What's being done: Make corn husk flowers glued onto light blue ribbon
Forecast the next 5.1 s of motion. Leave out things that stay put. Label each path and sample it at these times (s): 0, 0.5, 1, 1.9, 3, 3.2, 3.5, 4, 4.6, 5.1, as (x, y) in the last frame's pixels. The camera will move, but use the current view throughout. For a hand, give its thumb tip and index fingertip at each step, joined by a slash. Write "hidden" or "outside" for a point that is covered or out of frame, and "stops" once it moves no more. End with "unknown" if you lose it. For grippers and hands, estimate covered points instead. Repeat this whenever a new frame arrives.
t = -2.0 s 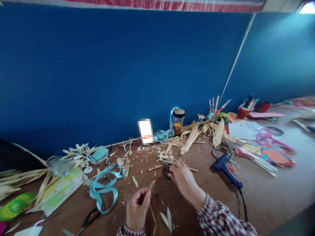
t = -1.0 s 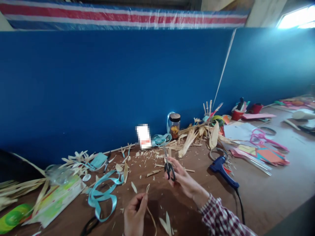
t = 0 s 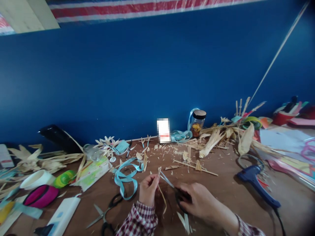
small black-handled scissors: (174, 188) (177, 191) (177, 193) (207, 185) (207, 189) stops
thin corn husk strip: (161, 192) (163, 199) (162, 201) (145, 160) (145, 163) stops
partly made corn husk flower: (185, 222) (185, 222) (185, 222) (185, 222) (185, 222) (185, 222) (185, 222) (183, 217) outside outside
left hand: (159, 176)/(160, 178) (164, 182)/(164, 187) (166, 183)/(163, 188) (145, 169)/(141, 163) (152, 173)/(150, 168) (160, 179)/(161, 175) (181, 216)/(178, 225) (185, 216)/(183, 222) outside outside
right hand: (184, 203)/(178, 196) (186, 203)/(180, 199) (185, 202)/(181, 203) (217, 192)/(211, 186) (195, 217)/(196, 218) (198, 230)/(195, 231) outside outside outside outside

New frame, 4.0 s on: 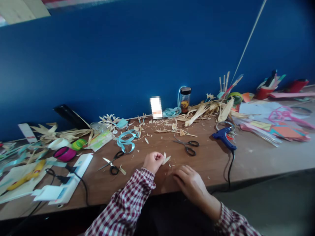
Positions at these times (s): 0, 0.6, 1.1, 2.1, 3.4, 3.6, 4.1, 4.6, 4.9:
partly made corn husk flower: (165, 159) (173, 167) (151, 169) (132, 179) (173, 138) (172, 133) (132, 126) (144, 136) (154, 139)
left hand: (166, 157)/(165, 161) (172, 165)/(170, 168) (149, 168)/(147, 169) (135, 182)/(134, 178) (174, 139)/(173, 143) (173, 135)/(172, 139) (133, 133)/(133, 127) (147, 140)/(145, 137) (157, 139)/(156, 144)
right hand: (177, 176)/(173, 176) (180, 175)/(178, 174) (186, 174)/(184, 171) (188, 172)/(186, 168) (179, 146)/(175, 145) (182, 143)/(181, 148) (201, 139)/(199, 143) (187, 133)/(185, 130) (173, 136)/(169, 134)

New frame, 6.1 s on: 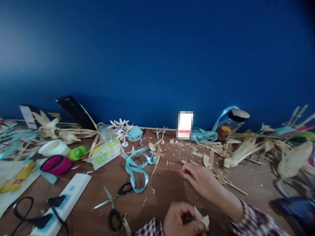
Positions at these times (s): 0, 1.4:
partly made corn husk flower: (202, 219) (185, 185)
left hand: (206, 228)/(202, 228) (189, 191)/(185, 189)
right hand: (188, 173)/(184, 175) (230, 200)/(228, 200)

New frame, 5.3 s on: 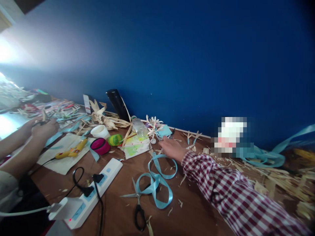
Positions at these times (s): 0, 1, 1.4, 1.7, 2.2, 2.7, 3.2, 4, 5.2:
right hand: (164, 148)/(163, 149) (166, 149)/(162, 148) (199, 149)/(197, 150) (246, 216)/(244, 221) (251, 226)/(249, 232) (232, 211)/(223, 201) (208, 169)/(205, 169) (206, 156)/(203, 157) (236, 197)/(233, 191)

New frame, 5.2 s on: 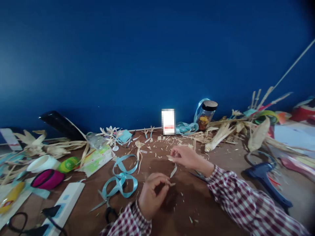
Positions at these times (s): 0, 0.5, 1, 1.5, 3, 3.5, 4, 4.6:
small black-handled scissors: (201, 176) (204, 177) (208, 179) (211, 180) (187, 175) (179, 173) (172, 168) (172, 168)
partly made corn husk flower: (170, 185) (172, 191) (174, 190) (175, 189) (174, 188) (173, 186) (174, 176) (179, 175)
small corn husk petal: (171, 158) (169, 169) (171, 169) (171, 169) (171, 169) hidden hidden hidden
left hand: (167, 186)/(171, 187) (166, 190)/(169, 191) (169, 189)/(172, 191) (169, 187)/(171, 191) (170, 187)/(171, 190) (169, 184)/(171, 187) (177, 178)/(176, 184) (180, 180)/(181, 184)
right hand: (173, 159)/(172, 157) (173, 169)/(172, 165) (178, 163)/(177, 160) (219, 193)/(217, 193) (195, 181)/(194, 181) (189, 180)/(186, 179) (178, 175)/(177, 175) (179, 174)/(179, 175)

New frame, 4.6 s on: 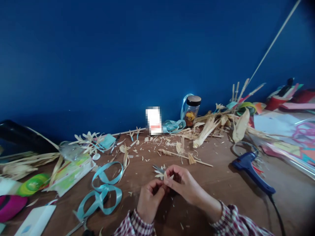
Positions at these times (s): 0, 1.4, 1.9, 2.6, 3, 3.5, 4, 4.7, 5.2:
partly made corn husk flower: (166, 178) (169, 182) (163, 175) (144, 166) (145, 165) (153, 169) stops
left hand: (168, 184)/(169, 188) (168, 187)/(169, 191) (165, 183)/(166, 178) (148, 173)/(147, 171) (150, 172)/(147, 171) (157, 177)/(154, 174) (160, 179)/(155, 174) (159, 178)/(157, 175) (158, 177)/(157, 177)
right hand: (165, 178)/(166, 178) (168, 172)/(169, 182) (166, 175)/(168, 180) (172, 169)/(170, 170) (173, 177)/(172, 177) (198, 192)/(196, 189) (251, 175)/(255, 170) (251, 175)/(254, 171) (249, 174)/(253, 170)

